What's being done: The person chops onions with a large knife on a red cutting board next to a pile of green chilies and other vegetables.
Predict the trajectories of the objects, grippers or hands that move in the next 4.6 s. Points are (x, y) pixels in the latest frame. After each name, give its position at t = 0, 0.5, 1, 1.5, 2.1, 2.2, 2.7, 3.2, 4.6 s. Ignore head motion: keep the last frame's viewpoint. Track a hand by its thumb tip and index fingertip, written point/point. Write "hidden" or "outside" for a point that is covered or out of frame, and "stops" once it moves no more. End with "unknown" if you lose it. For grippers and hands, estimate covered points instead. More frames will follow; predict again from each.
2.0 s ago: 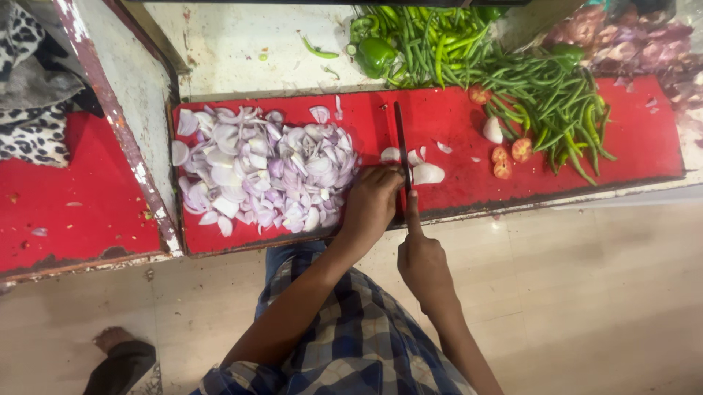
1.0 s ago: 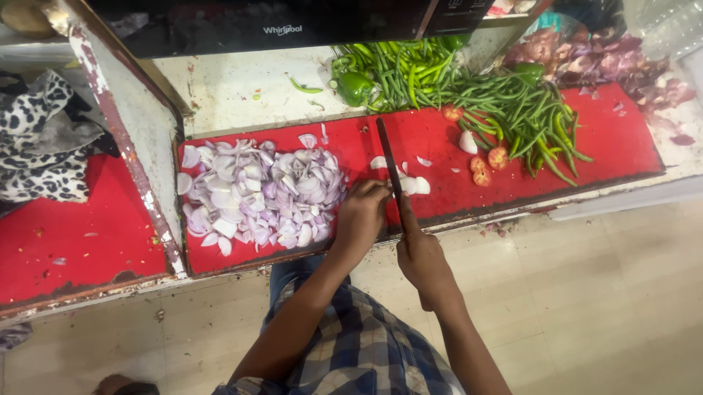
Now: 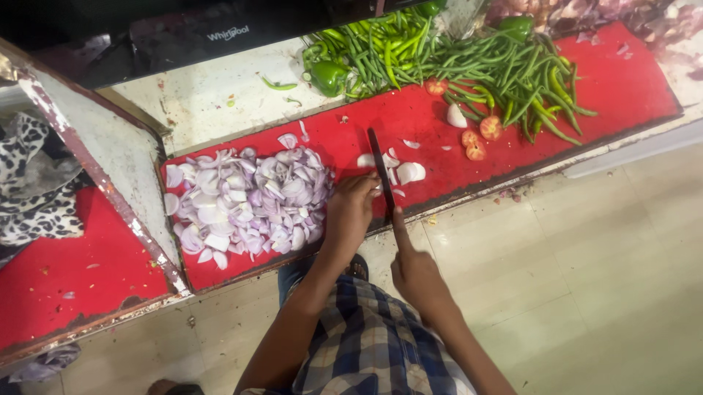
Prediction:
large knife with wooden handle: (390, 203) (385, 191) (386, 192) (389, 209) (386, 195) (386, 194) (386, 203) (399, 191) (435, 217)
pale onion chunk: (411, 172) (411, 172) (411, 172) (411, 172) (411, 172) (411, 172) (411, 172) (411, 172) (404, 154)
left hand: (375, 191)/(377, 183) (376, 194)/(376, 185) (375, 192)/(376, 186) (377, 189)/(375, 183) (375, 191)/(373, 183) (374, 191)/(373, 183) (371, 182)/(371, 174) (374, 185)/(376, 170) (417, 167)/(407, 150)
right hand: (396, 257)/(401, 206) (395, 240)/(393, 188) (399, 236)/(397, 184) (392, 265)/(396, 210) (397, 240)/(393, 187) (394, 238)/(392, 183) (390, 264)/(394, 208) (406, 232)/(404, 183) (436, 252)/(447, 208)

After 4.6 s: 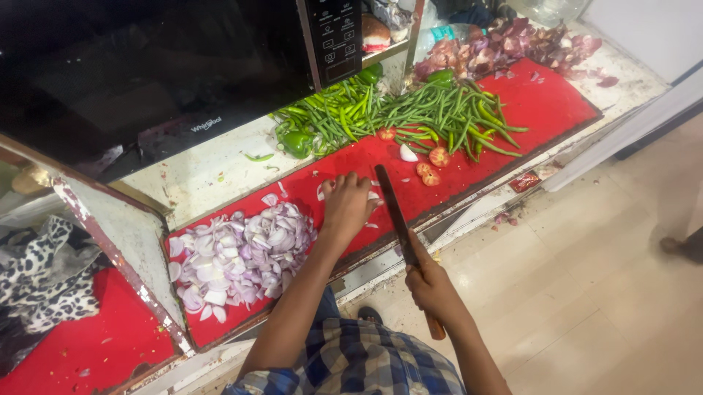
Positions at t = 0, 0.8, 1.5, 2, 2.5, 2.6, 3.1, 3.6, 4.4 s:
large knife with wooden handle: (404, 241) (392, 233) (387, 222) (379, 219) (379, 217) (376, 210) (374, 223) (374, 216) (367, 216)
pale onion chunk: (369, 195) (366, 205) (366, 207) (363, 207) (362, 203) (361, 201) (358, 205) (360, 208) (352, 206)
left hand: (379, 202)/(368, 190) (368, 210)/(370, 201) (366, 210)/(367, 203) (365, 209)/(365, 203) (356, 210)/(363, 200) (358, 208)/(365, 199) (356, 209)/(362, 208) (355, 215)/(363, 210) (350, 213)/(355, 208)
right hand: (412, 272)/(413, 231) (399, 266)/(397, 223) (395, 254)/(389, 208) (387, 257)/(383, 213) (389, 260)/(385, 213) (385, 243)/(380, 199) (381, 265)/(378, 218) (383, 246)/(377, 202) (377, 244)/(369, 199)

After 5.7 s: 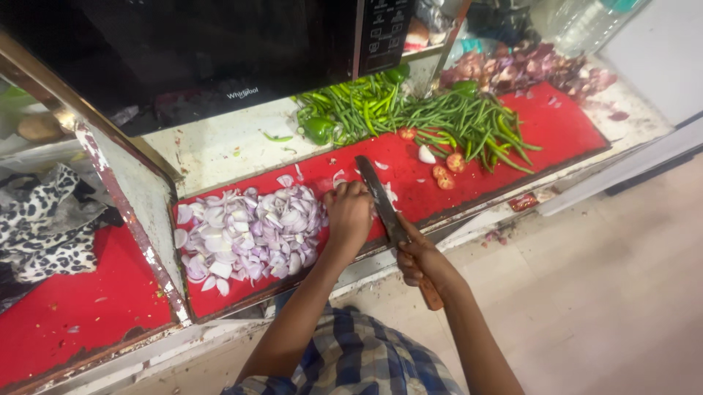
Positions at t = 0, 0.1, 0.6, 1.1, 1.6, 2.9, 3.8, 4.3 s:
large knife with wooden handle: (392, 225) (393, 223) (403, 221) (369, 217) (379, 215) (405, 214) (394, 210) (396, 207)
pale onion chunk: (365, 197) (366, 203) (347, 219) hidden hidden hidden hidden hidden
thin onion piece: hidden hidden hidden hidden (320, 193) (386, 194) stops
left hand: (370, 207)/(373, 201) (367, 205)/(370, 197) (308, 245)/(305, 235) (330, 226)/(330, 205) (322, 208)/(326, 195) (382, 196)/(388, 187) (382, 200)/(383, 187) (378, 191)/(380, 184)
right hand: (404, 246)/(398, 216) (400, 241)/(394, 211) (413, 245)/(407, 208) (376, 246)/(371, 210) (386, 244)/(384, 208) (409, 249)/(412, 209) (397, 247)/(401, 207) (397, 245)/(403, 206)

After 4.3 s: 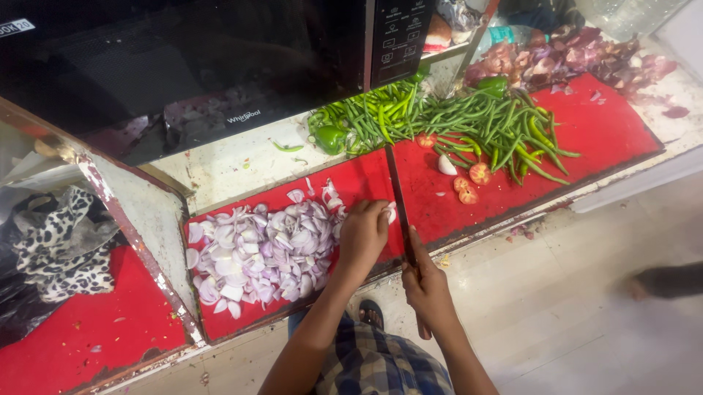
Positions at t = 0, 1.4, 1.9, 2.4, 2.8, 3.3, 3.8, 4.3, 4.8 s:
large knife with wooden handle: (405, 228) (398, 221) (400, 245) (392, 232) (394, 244) (415, 237) (371, 243) stops
left hand: (385, 211)/(388, 202) (382, 225)/(387, 223) (381, 226)/(384, 223) (377, 228)/(382, 221) (375, 225)/(377, 221) (358, 214)/(355, 209) (289, 223)/(288, 215) (292, 227)/(291, 218) (287, 229)/(286, 221)
right hand: (406, 270)/(413, 227) (404, 252)/(406, 211) (409, 297)/(408, 249) (400, 263)/(397, 220) (402, 275)/(402, 231) (421, 275)/(425, 231) (386, 287)/(383, 242) (385, 284)/(374, 242) (380, 277)/(370, 238)

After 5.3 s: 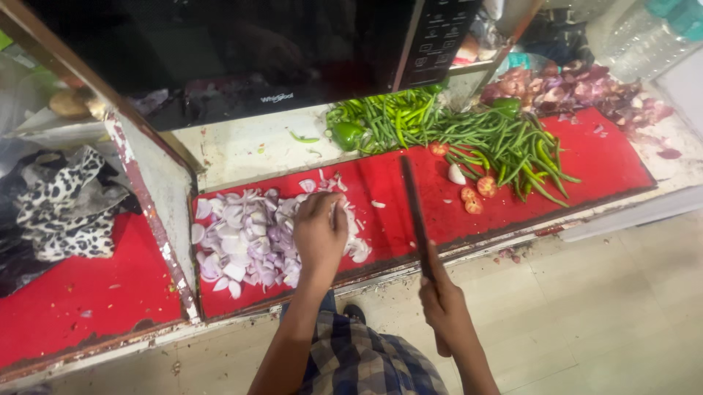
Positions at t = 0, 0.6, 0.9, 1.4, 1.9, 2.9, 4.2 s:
large knife with wooden handle: (422, 239) (483, 271) (423, 260) (475, 240) (448, 236) (421, 227) (416, 241)
white peeled onion wedge: (456, 174) (479, 168) (466, 140) (420, 189) (406, 201) (403, 205) (399, 205)
tomato slice: (468, 195) (468, 195) (468, 195) (469, 179) (490, 184) stops
left hand: (338, 203)/(338, 195) (474, 164)/(484, 163) (464, 152)/(468, 139) (415, 195)/(435, 176) (407, 206)/(411, 190) (400, 208)/(407, 197) (397, 210)/(404, 197)
right hand: (420, 285)/(425, 244) (475, 331)/(485, 293) (435, 302)/(440, 260) (468, 269)/(476, 236) (445, 274)/(455, 230) (425, 261)/(424, 223) (413, 292)/(423, 241)

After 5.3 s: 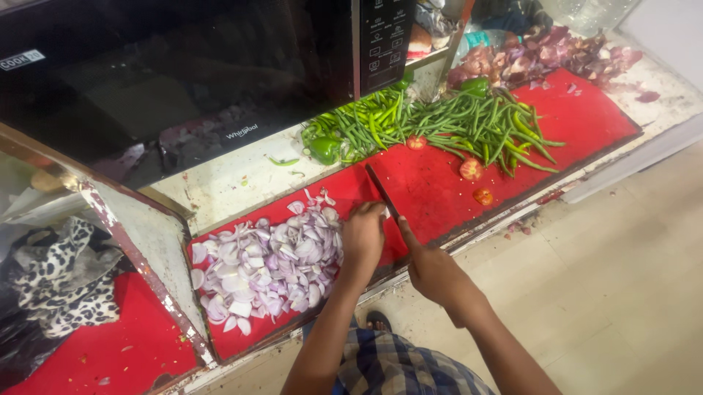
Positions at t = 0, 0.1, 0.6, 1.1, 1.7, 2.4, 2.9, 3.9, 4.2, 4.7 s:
large knife with wooden handle: (402, 224) (399, 222) (401, 239) (396, 233) (392, 222) (391, 219) (395, 236) (391, 219) stops
left hand: (378, 216)/(384, 204) (378, 217)/(384, 203) (374, 219)/(381, 213) (376, 227)/(379, 213) (375, 217)/(379, 207) (377, 217)/(378, 212) stops
right hand: (413, 262)/(406, 215) (410, 262)/(405, 217) (410, 286)/(407, 237) (405, 280)/(402, 231) (405, 260)/(395, 214) (404, 259)/(398, 215) (410, 281)/(404, 235) (407, 255)/(394, 209) stops

